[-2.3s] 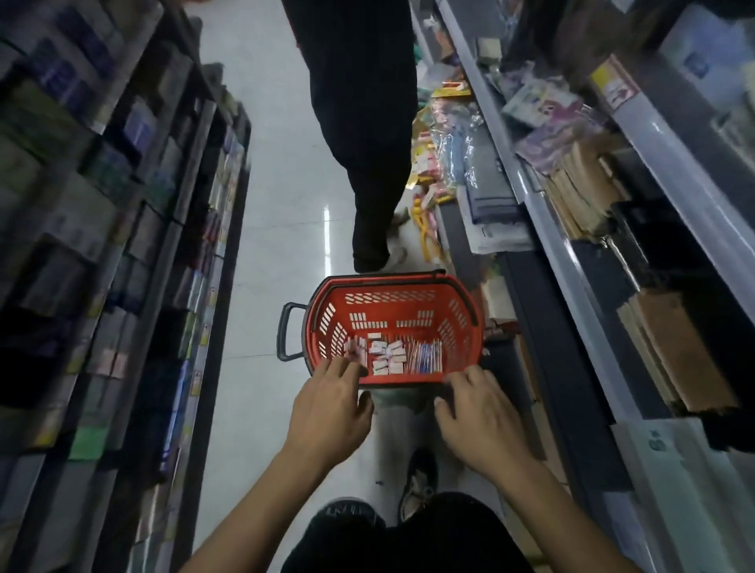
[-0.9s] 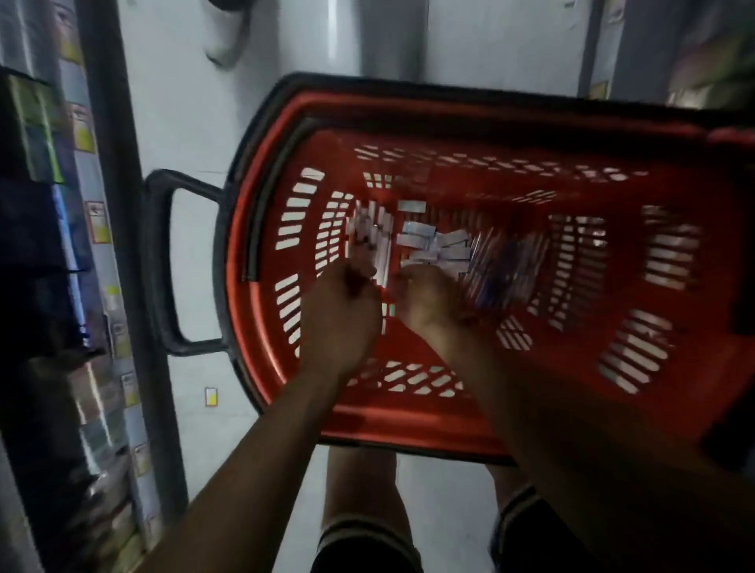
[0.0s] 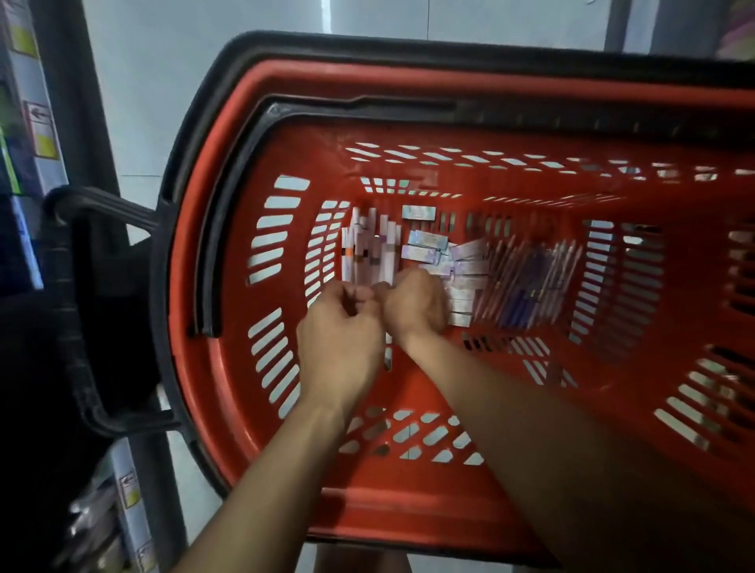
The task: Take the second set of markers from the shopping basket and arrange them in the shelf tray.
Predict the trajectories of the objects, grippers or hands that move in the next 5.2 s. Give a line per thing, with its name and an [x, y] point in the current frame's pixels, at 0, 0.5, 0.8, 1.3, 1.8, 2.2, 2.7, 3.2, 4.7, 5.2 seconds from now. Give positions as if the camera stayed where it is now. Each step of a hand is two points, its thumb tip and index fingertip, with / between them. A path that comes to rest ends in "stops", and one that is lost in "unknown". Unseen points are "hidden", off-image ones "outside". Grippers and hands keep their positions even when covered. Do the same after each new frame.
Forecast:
white marker with purple band: [390, 250] [396, 253] [387, 247] [387, 247] [369, 255] [353, 263] hidden hidden hidden hidden
white marker with blue band: hidden hidden hidden [337, 272] [338, 266] [339, 254] [339, 270] [341, 266] [329, 271] [335, 271]
left hand: [366, 294]/[377, 298] [325, 267]/[341, 278] [342, 269]/[352, 280] [352, 266]/[345, 258] [346, 264]/[356, 277] [358, 257]/[356, 251] [352, 257]/[360, 271] [367, 257]/[369, 291] [347, 261]/[357, 279] [378, 256]/[357, 267]
right hand: [381, 285]/[391, 294] [408, 282]/[401, 289] [405, 271]/[408, 278] [373, 318]/[359, 312] [389, 268]/[394, 275] [371, 324]/[371, 327] [398, 269]/[401, 276] [385, 270]/[394, 286] [394, 261]/[391, 269] [379, 289]/[377, 296]

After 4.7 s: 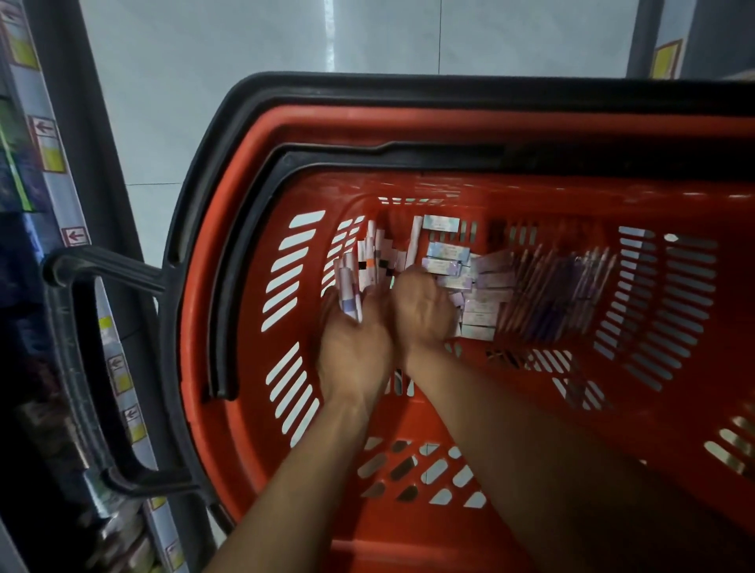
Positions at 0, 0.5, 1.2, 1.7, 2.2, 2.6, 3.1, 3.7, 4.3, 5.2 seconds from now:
white marker with pale green band: [414, 241] [414, 241] [414, 241] [417, 280] outside hidden hidden hidden hidden hidden
white marker with purple band: hidden hidden [379, 294] [373, 297] [310, 428] hidden hidden hidden hidden hidden
white marker with blue band: [347, 295] [354, 296] [366, 300] [358, 307] outside hidden hidden hidden hidden hidden
left hand: [366, 285]/[376, 301] [399, 280]/[377, 289] [403, 291]/[399, 303] [406, 298]/[406, 319] unknown
right hand: [413, 276]/[410, 282] [399, 309]/[397, 315] [418, 282]/[418, 290] [429, 304]/[430, 307] [626, 533]/[653, 502] unknown

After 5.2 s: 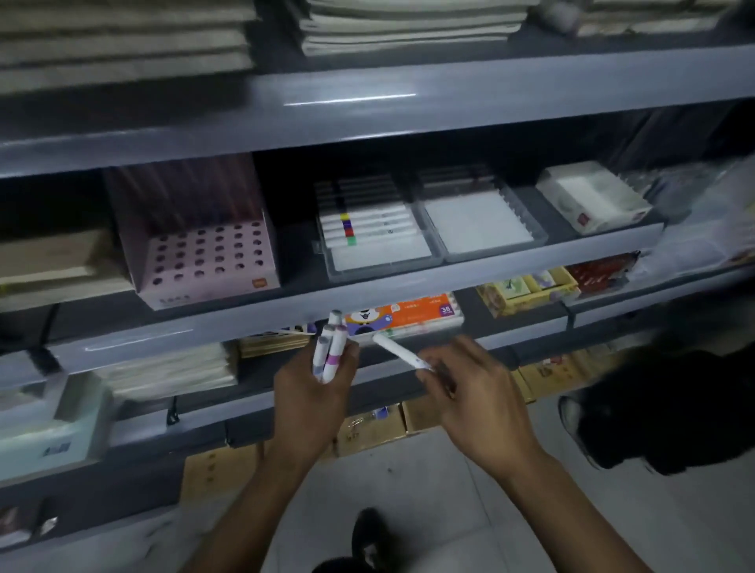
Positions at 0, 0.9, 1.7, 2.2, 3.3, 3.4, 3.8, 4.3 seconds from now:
white marker with pale green band: [403, 353] [365, 243] [353, 247] [357, 245] [369, 239] stops
white marker with ochre band: hidden hidden hidden hidden [370, 244] [370, 242] [362, 253] [355, 257]
white marker with purple band: [335, 354] [344, 299] [340, 307] [326, 284] [326, 266] [330, 263] [328, 281] [329, 285]
white marker with gray-green band: [334, 320] [337, 269] [336, 278] [318, 254] [309, 268] [313, 262] [312, 266] [314, 269]
white marker with blue band: [322, 352] [331, 297] [328, 305] [314, 294] [306, 295] [310, 292] [310, 294] [312, 298]
left hand: [351, 346]/[348, 368] [349, 292]/[346, 302] [347, 300]/[343, 304] [344, 274]/[344, 295] [326, 271]/[344, 297] [335, 268]/[345, 295] [343, 272]/[344, 288] [342, 274]/[345, 297]
right hand: [421, 372]/[422, 363] [383, 243]/[373, 232] [400, 263]/[370, 251] [389, 248]/[369, 233] [375, 255]/[357, 235] [376, 251]/[361, 218] [367, 255]/[361, 242] [380, 256]/[364, 251]

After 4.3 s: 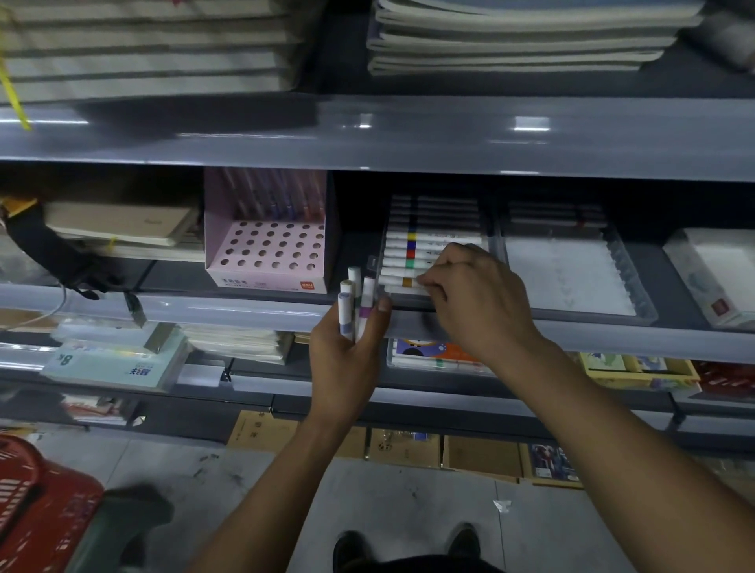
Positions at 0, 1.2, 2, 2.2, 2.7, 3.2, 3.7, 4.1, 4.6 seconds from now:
white marker with purple band: [366, 307] [387, 336] [416, 270] [421, 282] [410, 293] [409, 294] [421, 295] stops
white marker with gray-green band: [355, 287] [365, 298] [368, 268] [367, 268] [366, 269] [362, 281] [451, 328] [519, 291] [566, 298]
white marker with olive band: hidden [351, 302] hidden hidden hidden [345, 289] [404, 312] [413, 273] [479, 257]
white marker with blue band: [346, 315] [343, 320] [356, 303] [356, 306] [356, 310] [338, 307] [387, 332] [405, 302] [468, 286]
left hand: [381, 300]/[380, 323] [375, 310]/[397, 317] [376, 293]/[382, 312] [369, 299]/[372, 316] [370, 299]/[373, 316] [366, 299]/[382, 315] [422, 328]/[449, 343] [434, 299]/[441, 331] [492, 282]/[487, 316]
right hand: [432, 287]/[417, 279] [371, 347]/[386, 315] [445, 281]/[434, 264] [440, 288]/[434, 277] [435, 300]/[431, 288] [433, 305]/[428, 292] [456, 284]/[454, 302] [532, 268]/[529, 275] [552, 300]/[546, 287]

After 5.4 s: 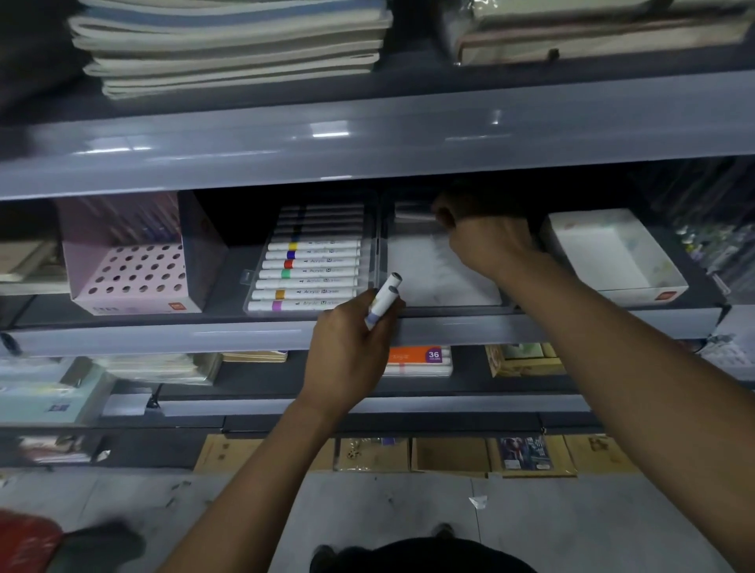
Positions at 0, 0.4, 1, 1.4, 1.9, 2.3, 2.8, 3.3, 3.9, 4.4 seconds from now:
white marker with olive band: [393, 281] [390, 282] [357, 263] [378, 318] [413, 272] [403, 284] [418, 250] [422, 236] stops
white marker with blue band: [380, 306] [378, 306] [349, 288] [353, 293] [331, 292] [341, 289] [356, 297] [366, 304] [367, 304] [363, 294]
left hand: [391, 301]/[387, 329] [388, 301]/[383, 329] [370, 281]/[365, 296] [378, 281]/[398, 322] [361, 291]/[375, 303] [375, 291]/[382, 283] [372, 291]/[375, 311] [379, 300]/[377, 321] [378, 302]/[375, 327] [373, 310]/[372, 312]
right hand: [457, 219]/[442, 210] [463, 230]/[451, 224] [451, 235]/[453, 243] [388, 272]/[380, 277] [449, 250]/[440, 246] [417, 287]/[407, 270] [433, 258]/[429, 247] [454, 233]/[446, 231] [471, 250]/[459, 258] [461, 240]/[455, 250]

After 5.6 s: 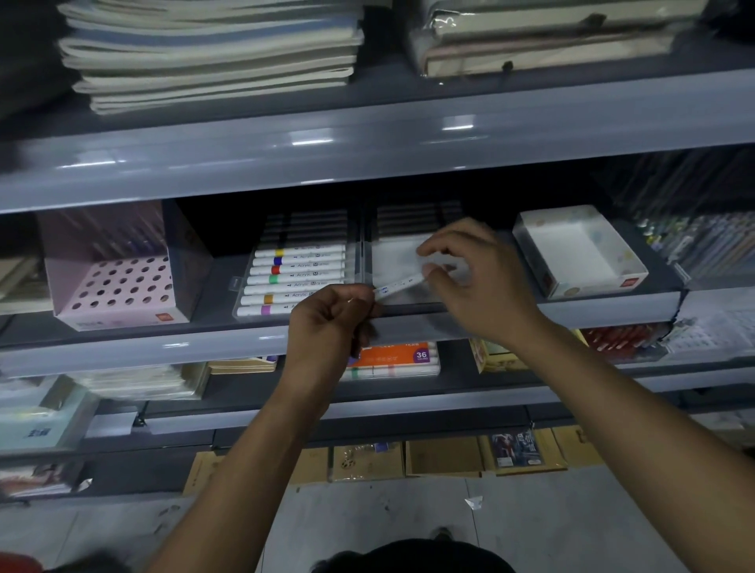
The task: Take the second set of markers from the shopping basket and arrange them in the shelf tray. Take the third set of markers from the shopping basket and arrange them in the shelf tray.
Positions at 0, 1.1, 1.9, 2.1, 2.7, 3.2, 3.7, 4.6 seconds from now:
white marker with blue band: [405, 282] [402, 243] [398, 244] [386, 245] hidden hidden hidden hidden
left hand: [358, 298]/[370, 302] [365, 306]/[375, 306] [351, 309]/[360, 307] [307, 322]/[307, 324] [86, 494]/[72, 479] outside outside outside
right hand: [425, 268]/[422, 258] [447, 257]/[431, 255] [422, 257]/[422, 245] [386, 272]/[393, 253] [130, 462]/[144, 426] outside outside outside

